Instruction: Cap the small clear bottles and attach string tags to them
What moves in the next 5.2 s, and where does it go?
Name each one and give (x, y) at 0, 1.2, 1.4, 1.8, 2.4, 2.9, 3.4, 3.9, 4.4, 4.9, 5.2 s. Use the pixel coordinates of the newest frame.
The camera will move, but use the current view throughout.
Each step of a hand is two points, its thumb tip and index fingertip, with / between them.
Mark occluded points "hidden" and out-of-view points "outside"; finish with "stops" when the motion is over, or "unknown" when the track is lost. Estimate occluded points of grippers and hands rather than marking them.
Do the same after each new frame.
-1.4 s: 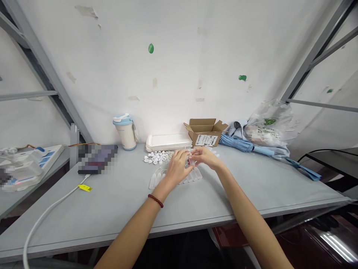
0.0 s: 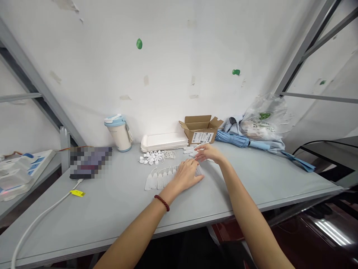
small clear plastic bottle: hidden hidden hidden (193, 152) (190, 152) (186, 150) (183, 151) stops
left hand: (202, 175)/(200, 167) (177, 154)/(177, 150) (162, 153)/(167, 151) (157, 158)/(165, 155) (164, 161)/(173, 159) (162, 153)/(171, 145) (166, 156)/(178, 152) (169, 156)/(180, 153) (177, 154)/(179, 154) (178, 154)/(181, 151) (179, 152)/(181, 151)
right hand: (194, 151)/(194, 152) (197, 163)/(200, 160) (197, 153)/(198, 154) (199, 157)/(195, 155) (193, 155)/(191, 152) (187, 153)/(186, 150) (187, 153)/(185, 149) (186, 154)/(183, 152) (183, 157)/(181, 154) (180, 157)/(178, 150) (180, 156)/(179, 149)

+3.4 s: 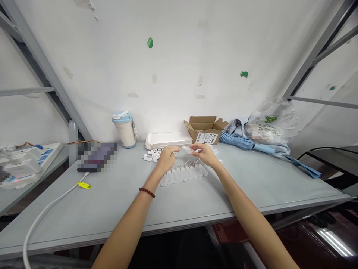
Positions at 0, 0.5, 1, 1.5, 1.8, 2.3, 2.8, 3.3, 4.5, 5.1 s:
small clear plastic bottle: (187, 150) (188, 151) (185, 153) (185, 153) (186, 151) (185, 152) (182, 156) (171, 184) (168, 188) (168, 189)
left hand: (171, 154)/(182, 151) (174, 155)/(184, 153) (182, 153)/(183, 153) (183, 153)/(185, 150) (183, 151)/(186, 150) (183, 149)/(186, 151) (180, 155)/(184, 156) (165, 187)/(170, 183) (165, 179)/(167, 184) (167, 185)/(167, 185)
right hand: (191, 153)/(189, 149) (190, 154)/(188, 151) (188, 156)/(185, 154) (185, 156)/(182, 150) (185, 155)/(183, 148) (184, 155)/(183, 150) (180, 159)/(180, 154) (169, 186)/(168, 180) (164, 195)/(165, 185) (163, 194)/(166, 190)

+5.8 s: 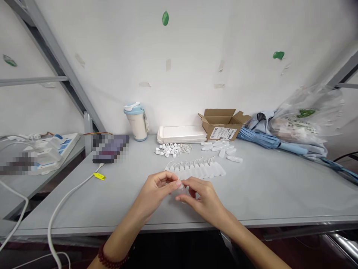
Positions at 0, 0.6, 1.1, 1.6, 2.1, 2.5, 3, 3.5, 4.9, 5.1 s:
small clear plastic bottle: (182, 191) (183, 189) (178, 204) (189, 195) (187, 195) (185, 192) (190, 196) (207, 187) (213, 188) (207, 188)
left hand: (182, 181)/(180, 184) (178, 178)/(177, 179) (172, 215)/(178, 202) (176, 191)/(170, 166) (178, 184)/(175, 161) (179, 180)/(176, 157) (181, 184)/(179, 159) (197, 180)/(192, 158) (181, 177)/(175, 155) (180, 177)/(174, 154)
right hand: (176, 195)/(176, 189) (177, 192)/(180, 185) (171, 198)/(176, 199) (182, 190)/(189, 193) (180, 190)/(184, 191) (179, 187)/(181, 188) (185, 192)/(186, 191) (204, 182)/(205, 183) (209, 185)/(209, 182) (204, 187)/(204, 184)

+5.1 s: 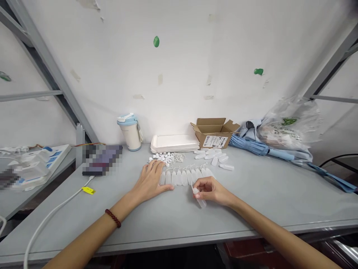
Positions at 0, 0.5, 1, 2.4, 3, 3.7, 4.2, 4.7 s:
small clear plastic bottle: (200, 199) (172, 207) (158, 205) (153, 202) stops
left hand: (173, 187)/(167, 164) (172, 217)/(171, 194) (156, 212)/(160, 195) (150, 211)/(158, 192) (168, 157)/(173, 158) (177, 164)/(177, 161) (179, 166)/(177, 161) (180, 165)/(176, 163)
right hand: (196, 198)/(197, 195) (166, 199)/(170, 200) (155, 208)/(158, 204) (159, 209)/(159, 203) (210, 146)/(209, 148) (203, 156)/(201, 156) (199, 157)/(200, 162) (197, 155)/(197, 160)

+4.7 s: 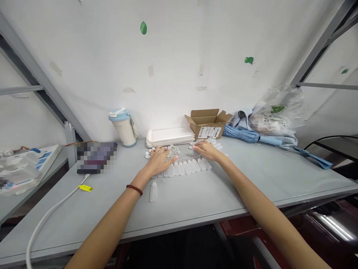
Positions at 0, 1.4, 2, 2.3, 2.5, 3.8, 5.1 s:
small clear plastic bottle: (193, 148) (184, 151) (183, 151) (180, 151) (181, 152) (175, 179) (179, 186)
left hand: (177, 156)/(172, 155) (180, 157)/(179, 150) (183, 161)/(183, 153) (180, 158)/(180, 151) (178, 158)/(180, 151) (181, 187)/(175, 172) (180, 195)/(179, 177)
right hand: (192, 146)/(193, 151) (188, 152)/(188, 152) (185, 153)/(184, 147) (184, 155)/(179, 149) (184, 155)/(179, 148) (176, 179)/(172, 179) (172, 181)/(169, 185)

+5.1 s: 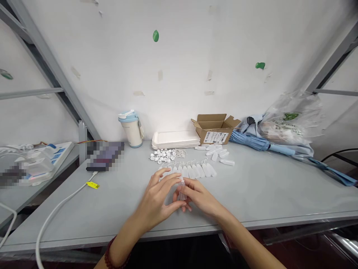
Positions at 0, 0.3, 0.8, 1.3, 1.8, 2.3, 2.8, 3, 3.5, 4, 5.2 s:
small clear plastic bottle: (182, 191) (179, 192) (166, 202) (164, 198) stops
small clear plastic bottle: hidden hidden hidden hidden hidden hidden hidden hidden hidden (199, 148) (187, 151)
left hand: (183, 200)/(183, 181) (176, 197)/(182, 182) (160, 210)/(174, 198) (159, 207)/(171, 196) (160, 203)/(167, 188) (158, 208)/(161, 187) (156, 206)/(161, 185) (155, 209)/(160, 185) (163, 176)/(163, 169) (176, 158)/(185, 158) (179, 152)/(181, 152)
right hand: (176, 186)/(172, 189) (176, 186)/(168, 191) (170, 198)/(170, 198) (173, 200)/(171, 197) (169, 205)/(169, 197) (164, 211)/(164, 192) (165, 208)/(164, 192) (167, 210)/(166, 193) (190, 179)/(187, 174) (204, 147)/(198, 146) (191, 153)/(187, 146)

